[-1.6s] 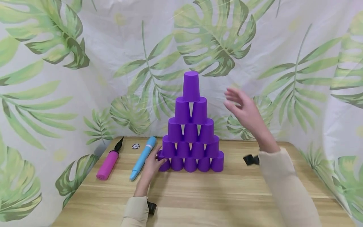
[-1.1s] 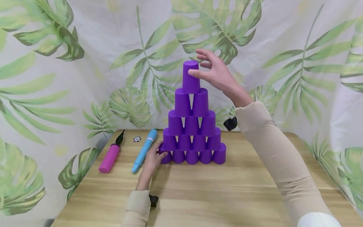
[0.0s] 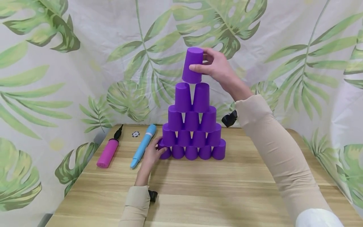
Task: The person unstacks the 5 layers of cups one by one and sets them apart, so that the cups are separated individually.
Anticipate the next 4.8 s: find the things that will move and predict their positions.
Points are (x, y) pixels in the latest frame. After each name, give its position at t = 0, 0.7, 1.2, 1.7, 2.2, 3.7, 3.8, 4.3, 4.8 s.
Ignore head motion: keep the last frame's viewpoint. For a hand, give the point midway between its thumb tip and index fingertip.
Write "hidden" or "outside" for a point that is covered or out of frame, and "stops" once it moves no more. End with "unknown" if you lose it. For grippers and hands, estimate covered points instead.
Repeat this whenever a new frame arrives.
purple plastic cup: (193, 65) (246, 76) (275, 121) (285, 141) (285, 141) (281, 140) stops
purple plastic cup: (201, 98) (201, 98) (201, 98) (201, 98) (201, 98) (201, 96) (201, 96) (202, 96) (208, 92)
right hand: (186, 60) (239, 72) (269, 116) (280, 136) (280, 133) (195, 89) (195, 89) (194, 92) (202, 88)

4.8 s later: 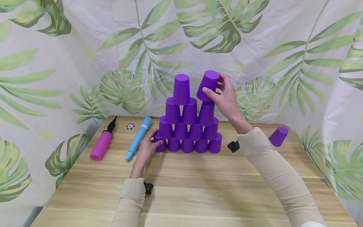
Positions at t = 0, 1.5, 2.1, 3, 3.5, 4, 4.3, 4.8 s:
purple plastic cup: (208, 86) (252, 104) (262, 121) (262, 129) (263, 130) stops
right hand: (202, 82) (246, 100) (256, 117) (257, 125) (257, 127) stops

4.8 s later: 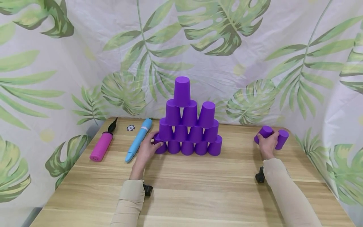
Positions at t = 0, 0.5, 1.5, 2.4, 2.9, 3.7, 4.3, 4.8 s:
purple plastic cup: (182, 92) (182, 92) (182, 92) (182, 92) (182, 91) (182, 92) (201, 84) (224, 89)
right hand: (259, 132) (259, 131) (231, 90) (179, 82) (177, 84) (175, 86) (196, 81) unknown

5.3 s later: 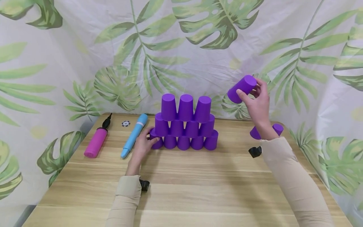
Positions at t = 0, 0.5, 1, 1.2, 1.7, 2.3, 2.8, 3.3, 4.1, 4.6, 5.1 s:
purple plastic cup: (242, 89) (261, 107) (272, 126) (275, 132) (279, 141) (283, 143) stops
right hand: (238, 85) (257, 102) (267, 121) (270, 127) (276, 136) (279, 139) (280, 141) (280, 136) (229, 111) (202, 103) (196, 105)

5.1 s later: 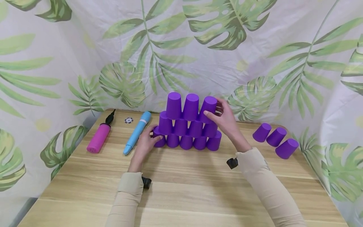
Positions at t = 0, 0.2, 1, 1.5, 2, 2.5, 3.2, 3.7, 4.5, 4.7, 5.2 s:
purple plastic cup: (208, 109) (208, 109) (216, 106) (239, 109) (249, 118) (248, 126) (246, 129) (247, 131) stops
right hand: (202, 105) (202, 106) (211, 104) (233, 106) (242, 115) (242, 123) (241, 127) stops

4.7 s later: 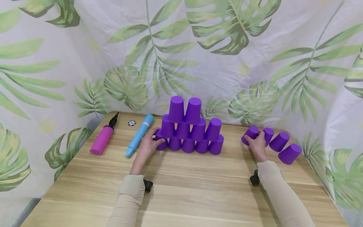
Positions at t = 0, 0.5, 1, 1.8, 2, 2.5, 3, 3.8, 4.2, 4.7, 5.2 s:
purple plastic cup: (193, 111) (193, 111) (193, 111) (193, 111) (194, 111) (193, 111) (196, 109) (238, 113) (253, 118) (266, 133) (271, 143)
right hand: (245, 133) (246, 132) (244, 121) (193, 103) (189, 104) (187, 106) (191, 104) (234, 108) (249, 113) (262, 127) (267, 137)

